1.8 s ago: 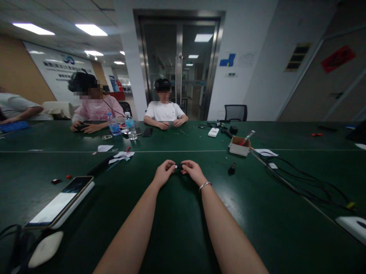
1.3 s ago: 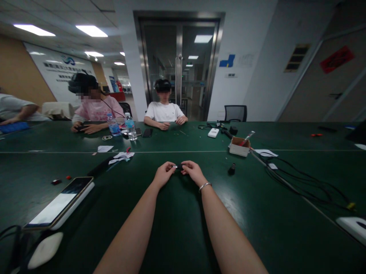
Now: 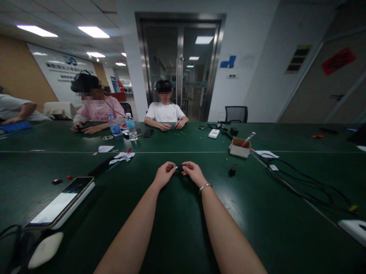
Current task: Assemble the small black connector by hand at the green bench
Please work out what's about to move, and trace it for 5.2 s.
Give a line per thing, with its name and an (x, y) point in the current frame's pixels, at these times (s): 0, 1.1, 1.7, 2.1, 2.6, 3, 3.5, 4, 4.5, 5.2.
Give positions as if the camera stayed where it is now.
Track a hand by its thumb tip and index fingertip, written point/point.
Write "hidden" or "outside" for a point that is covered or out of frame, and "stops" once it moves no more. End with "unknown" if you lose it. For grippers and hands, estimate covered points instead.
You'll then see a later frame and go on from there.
left hand: (175, 169)/(176, 166) (176, 166)/(175, 171) (177, 168)/(176, 168) (176, 166)/(175, 173) (176, 166)/(175, 174) (176, 167)/(174, 172) (176, 168)/(175, 168) stops

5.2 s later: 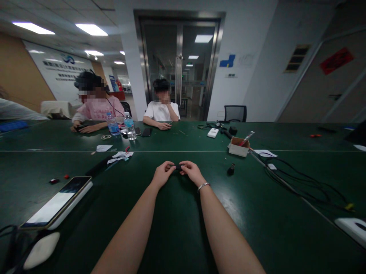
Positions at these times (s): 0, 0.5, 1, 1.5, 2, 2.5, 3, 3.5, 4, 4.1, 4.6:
right hand: (180, 166)/(179, 164) (181, 167)/(179, 163) (179, 170)/(177, 165) (177, 175)/(176, 168) stops

